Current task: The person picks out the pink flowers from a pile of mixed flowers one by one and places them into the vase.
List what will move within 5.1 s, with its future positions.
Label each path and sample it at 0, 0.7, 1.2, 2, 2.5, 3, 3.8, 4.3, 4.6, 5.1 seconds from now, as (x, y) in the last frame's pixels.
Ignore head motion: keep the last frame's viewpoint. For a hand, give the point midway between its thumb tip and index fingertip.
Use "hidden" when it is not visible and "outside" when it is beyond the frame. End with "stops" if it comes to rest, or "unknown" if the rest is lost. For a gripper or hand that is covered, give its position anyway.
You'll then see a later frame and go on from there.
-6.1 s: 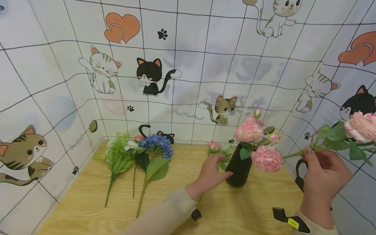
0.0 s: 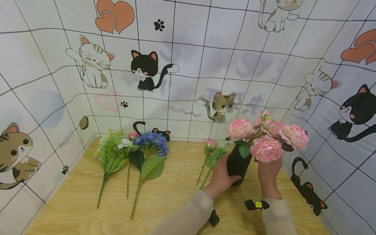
single pink rose: (208, 154) (208, 154) (208, 154) (208, 154) (208, 154) (208, 154) (208, 154) (206, 156) (207, 153) (215, 141)
left hand: (238, 164) (238, 165) (238, 165) (238, 165) (236, 163) (224, 157) (203, 171) (201, 172) (202, 171) (208, 161)
right hand: (262, 149) (256, 152) (248, 152) (246, 151) (246, 151) (246, 150) (247, 150) (246, 151) (247, 151) (257, 151)

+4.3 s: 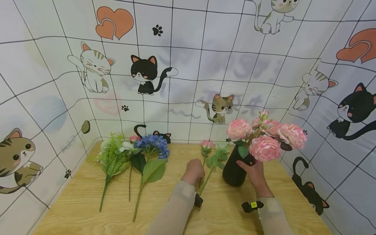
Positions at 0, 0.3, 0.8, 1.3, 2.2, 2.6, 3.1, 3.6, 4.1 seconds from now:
single pink rose: (205, 156) (206, 153) (213, 141) (211, 138) (210, 130) (225, 132) (245, 142) (263, 160) (271, 163)
left hand: (202, 174) (203, 172) (209, 162) (206, 163) (205, 159) (212, 164) (222, 175) (233, 188) (234, 189)
right hand: (247, 152) (247, 152) (257, 151) (275, 146) (315, 143) (298, 147) (262, 156) (247, 161) (251, 161)

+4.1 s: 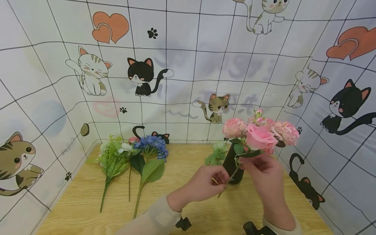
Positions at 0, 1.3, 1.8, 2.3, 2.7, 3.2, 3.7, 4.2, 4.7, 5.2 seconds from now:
single pink rose: (250, 154) hidden (309, 143) (303, 142) (306, 142) (298, 140) (290, 139) (290, 139) (292, 141) (299, 140)
left hand: (230, 185) (228, 172) (233, 162) stops

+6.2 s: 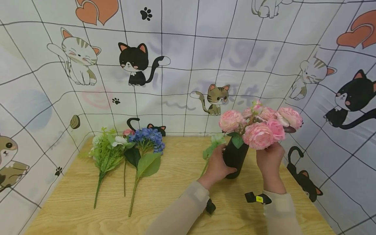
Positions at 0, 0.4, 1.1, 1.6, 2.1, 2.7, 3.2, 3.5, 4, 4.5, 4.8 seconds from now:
right hand: (262, 137) (257, 137) (257, 140) (258, 140) (255, 143) (251, 146) (244, 146) (241, 145) stops

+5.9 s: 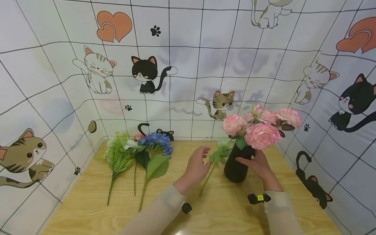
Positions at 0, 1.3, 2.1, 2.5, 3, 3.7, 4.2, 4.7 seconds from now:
single pink rose: (136, 162) (136, 162) (136, 162) (136, 162) (136, 162) (132, 161) (134, 153) (135, 143)
left hand: (213, 155) (163, 155) (146, 163) (140, 170) (138, 178) (134, 179) (137, 171) (139, 166)

